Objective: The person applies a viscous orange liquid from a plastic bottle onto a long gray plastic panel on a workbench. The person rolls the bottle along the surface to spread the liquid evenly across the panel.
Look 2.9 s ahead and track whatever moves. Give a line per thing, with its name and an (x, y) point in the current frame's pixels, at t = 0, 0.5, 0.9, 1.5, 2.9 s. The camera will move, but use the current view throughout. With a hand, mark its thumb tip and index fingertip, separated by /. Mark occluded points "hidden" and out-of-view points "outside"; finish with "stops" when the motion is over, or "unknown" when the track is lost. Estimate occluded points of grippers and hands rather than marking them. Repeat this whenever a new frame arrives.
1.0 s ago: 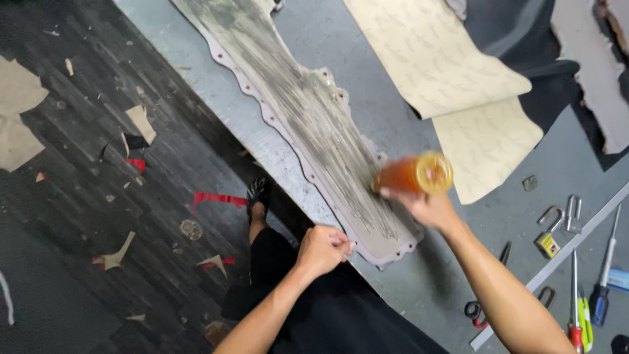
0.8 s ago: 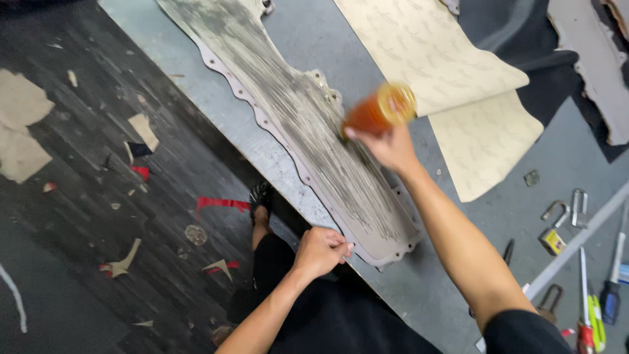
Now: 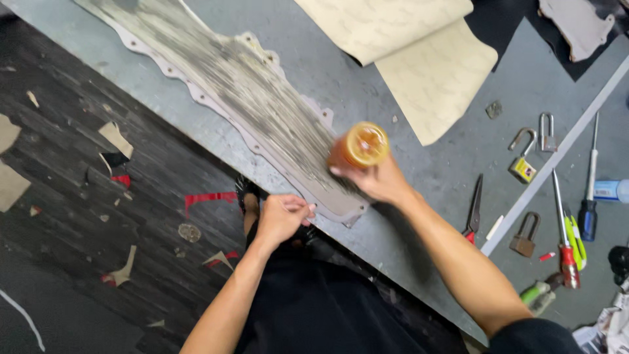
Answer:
plastic bottle of orange glue: (359, 148) (373, 192) (333, 172) (361, 190) (242, 95)
right hand: (340, 175)/(345, 155) (341, 209)/(346, 188) (321, 196)/(320, 180) (329, 209)/(330, 191) (241, 128)/(236, 106)

